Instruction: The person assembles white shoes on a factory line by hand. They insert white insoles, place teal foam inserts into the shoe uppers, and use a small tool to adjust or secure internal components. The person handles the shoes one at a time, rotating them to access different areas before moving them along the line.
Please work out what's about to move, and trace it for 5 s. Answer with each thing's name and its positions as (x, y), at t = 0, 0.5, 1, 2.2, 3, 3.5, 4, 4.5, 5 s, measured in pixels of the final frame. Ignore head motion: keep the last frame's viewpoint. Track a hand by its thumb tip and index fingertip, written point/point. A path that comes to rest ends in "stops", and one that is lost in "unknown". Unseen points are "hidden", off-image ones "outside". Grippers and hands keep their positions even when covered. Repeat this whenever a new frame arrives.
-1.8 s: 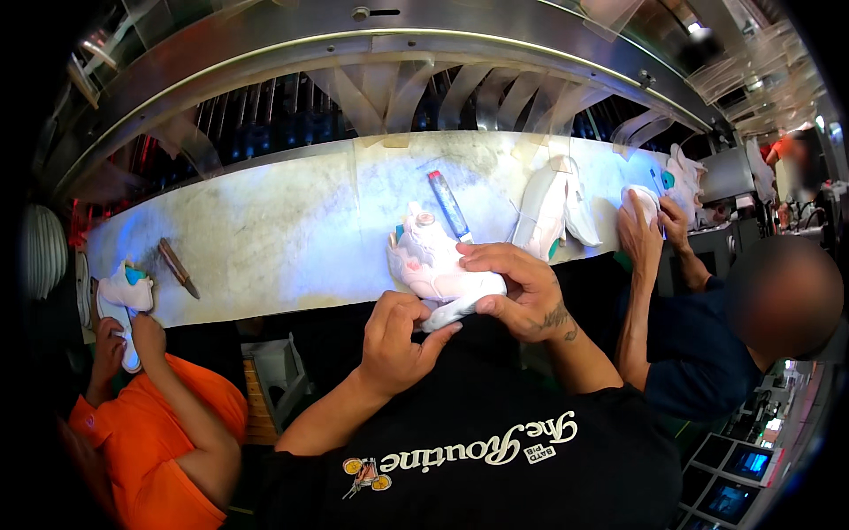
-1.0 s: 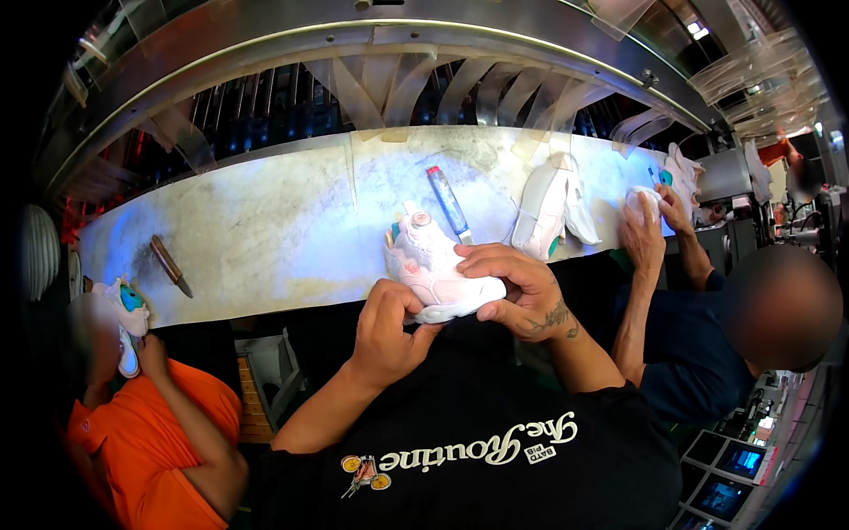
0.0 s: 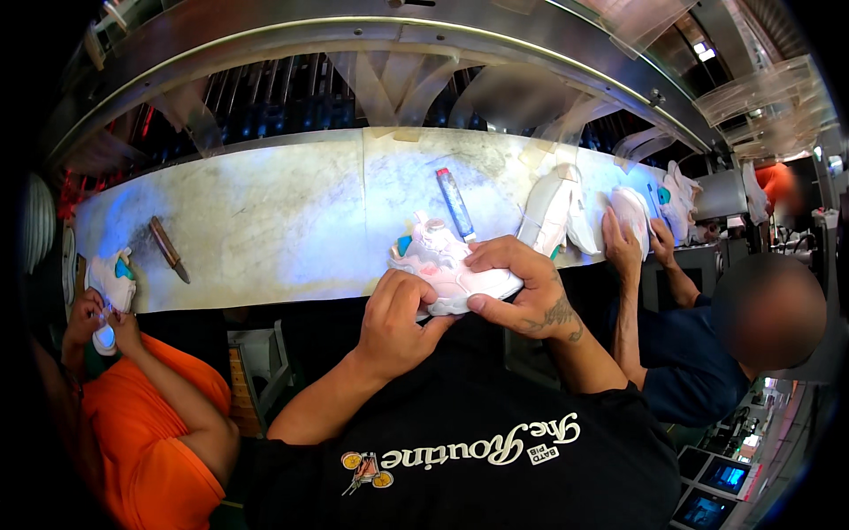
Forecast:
white and pink shoe with teal last: (448, 269) (473, 279) (478, 278) hidden (420, 298) (389, 290) (388, 288) (363, 285) (370, 268)
left hand: (451, 313)/(428, 302) (463, 315)/(467, 248) (475, 307)/(476, 248) (401, 367)/(379, 301) (424, 387)/(411, 329) (374, 344)/(357, 307) (401, 364)/(380, 309) (361, 338)/(338, 301) (348, 307)/(326, 258)
right hand: (472, 304)/(475, 268) (484, 316)/(489, 263) (483, 311)/(492, 250) (409, 368)/(422, 322) (435, 365)/(442, 354) (393, 361)/(401, 311) (395, 349)/(401, 330) (366, 337)/(380, 292) (364, 321)/(374, 305)

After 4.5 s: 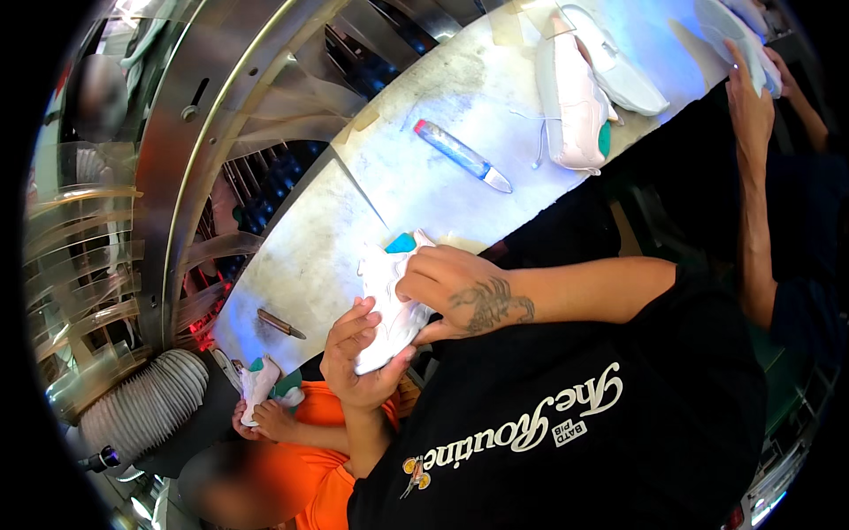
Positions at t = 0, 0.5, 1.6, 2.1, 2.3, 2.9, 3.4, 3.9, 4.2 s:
white and pink shoe with teal last: (394, 299) (398, 275) (388, 269) (428, 254) (431, 248) (427, 246) (426, 242) (428, 249) (425, 252)
left hand: (415, 344)/(371, 331) (394, 322)/(348, 300) (344, 284)/(330, 280) (441, 281)/(385, 246) (470, 289)/(418, 277) (450, 305)/(422, 265) (444, 305)/(417, 266) (446, 305)/(418, 264) (439, 316)/(424, 274)
right hand: (423, 337)/(410, 298) (422, 319)/(418, 307) (411, 259)/(406, 213) (381, 195)/(387, 201) (371, 182)/(377, 194) (365, 190)/(369, 198) (371, 202)/(372, 201) (364, 211)/(370, 204) (364, 208)/(370, 205)

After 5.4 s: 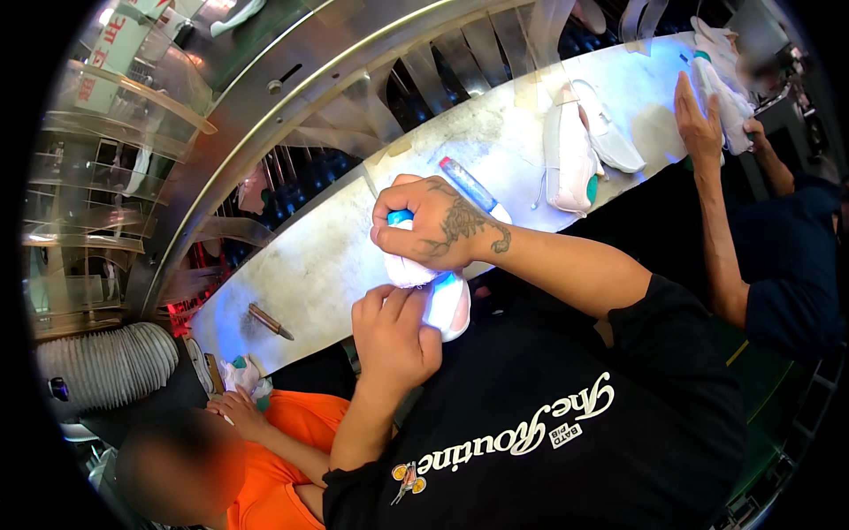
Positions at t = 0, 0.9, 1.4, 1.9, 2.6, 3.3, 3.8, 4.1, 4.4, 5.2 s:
white and pink shoe with teal last: (427, 276) (419, 248) (414, 215) (427, 236) (448, 277) (447, 286) (456, 289) (444, 289) (426, 290) (386, 290)
left hand: (421, 325)/(423, 299) (425, 293)/(401, 269) (441, 267)/(401, 225) (457, 280)/(406, 248) (469, 315)/(428, 297) (468, 339)/(443, 252) (482, 331)/(464, 255) (469, 332)/(442, 255) (442, 337)/(399, 263) (412, 332)/(367, 279)
right hand: (379, 241)/(384, 231) (374, 209)/(382, 207) (444, 264)/(419, 217) (442, 271)/(448, 238) (461, 313)/(422, 224) (469, 330)/(416, 241) (456, 318)/(431, 252) (443, 316)/(413, 250) (433, 319)/(397, 238) (426, 314)/(411, 296)

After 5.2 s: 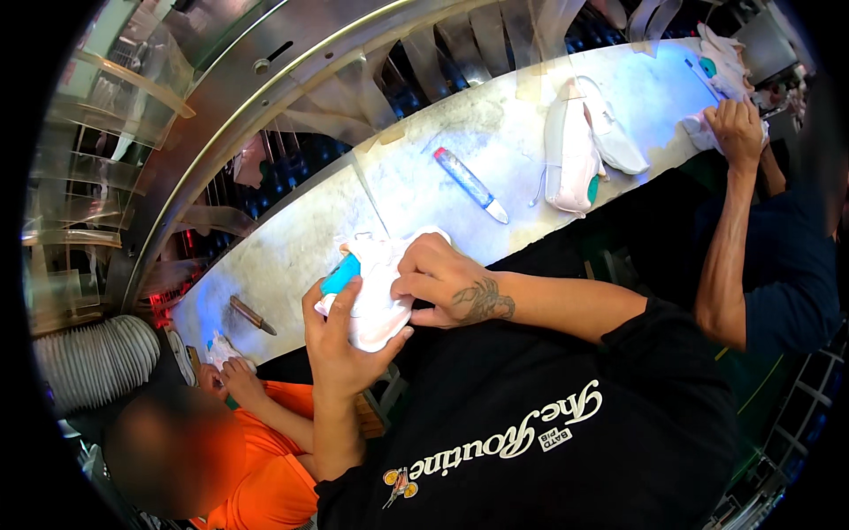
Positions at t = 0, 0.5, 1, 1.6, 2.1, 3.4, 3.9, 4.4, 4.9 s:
left hand: (401, 331)/(356, 277) (395, 327)/(353, 271) (390, 328)/(351, 275) (383, 333)/(346, 285) (388, 336)/(352, 284) (390, 331)/(354, 286) (387, 331)/(346, 280) (387, 312)/(344, 278) (376, 317)/(339, 284)
right hand: (416, 313)/(402, 295) (411, 307)/(404, 288) (409, 306)/(401, 288) (407, 308)/(408, 284) (409, 312)/(413, 297) (406, 319)/(385, 249) (406, 308)/(404, 292) (404, 311)/(399, 285) (392, 316)/(388, 249)

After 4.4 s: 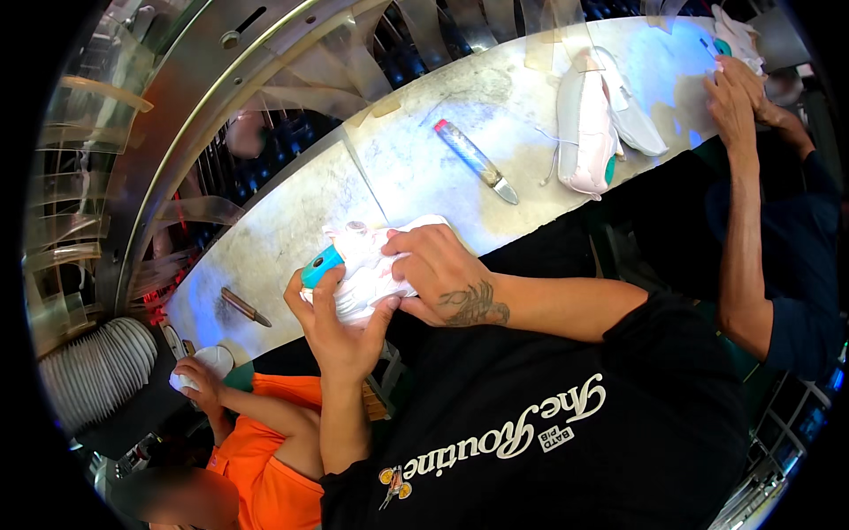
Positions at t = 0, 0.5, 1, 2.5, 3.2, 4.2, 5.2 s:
white and pink shoe with teal last: (363, 270) (366, 273) (367, 278) (424, 238) (329, 230) (376, 205) (388, 214)
metal scraper tool with red end: (475, 160) (475, 160) (475, 160) (475, 160) (458, 150) (405, 152) (460, 151)
left hand: (387, 301)/(339, 268) (375, 306)/(334, 274) (371, 308)/(339, 280) (446, 264)/(377, 204) (330, 266)/(290, 224) (404, 238)/(354, 180) (398, 242)/(360, 187)
right hand: (405, 300)/(400, 274) (392, 306)/(385, 232) (386, 300)/(382, 233) (442, 233)/(441, 155) (444, 174)/(458, 124) (384, 116)/(396, 137) (442, 121)/(454, 134)

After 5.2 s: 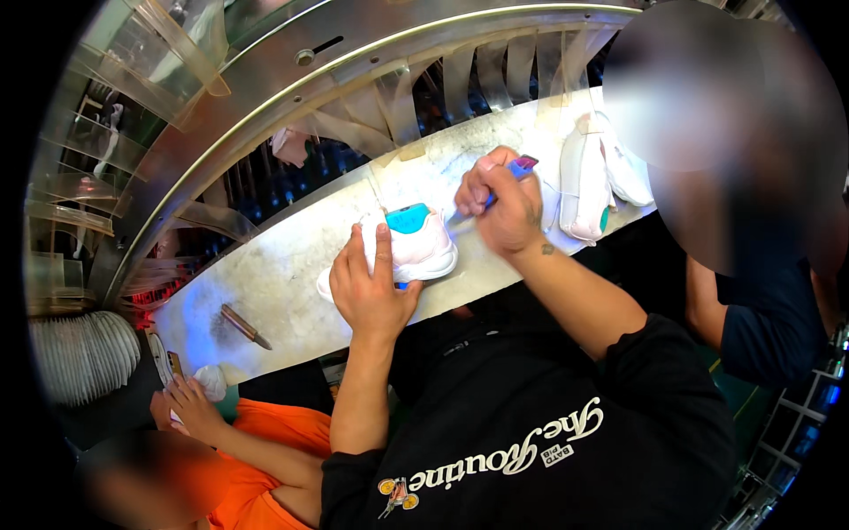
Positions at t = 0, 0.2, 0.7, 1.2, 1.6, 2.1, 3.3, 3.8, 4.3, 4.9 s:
white and pink shoe with teal last: (405, 252) (401, 242) (407, 248) (406, 253) (406, 253) (404, 262) (408, 249) (448, 279) (410, 281) (405, 241)
metal scraper tool with red end: (491, 193) (491, 188) (492, 175) (449, 198) (482, 208) (493, 190) (505, 196) stops
left hand: (409, 280)/(384, 222) (410, 273)/(383, 224) (419, 277)/(401, 225) (439, 262)/(402, 220) (449, 260)/(408, 215) (428, 279)/(403, 236) (412, 284)/(371, 235) (470, 335)/(414, 228) (396, 328)/(372, 230) (403, 294)/(368, 258)
right hand: (474, 168)/(481, 180) (416, 273)/(411, 201) (442, 178)/(446, 188) (392, 162)/(424, 194) (454, 175)/(468, 210) (483, 200)/(488, 178) (420, 278)/(427, 210) (470, 346)/(428, 211) (416, 325)/(388, 229) (495, 210)/(503, 183)

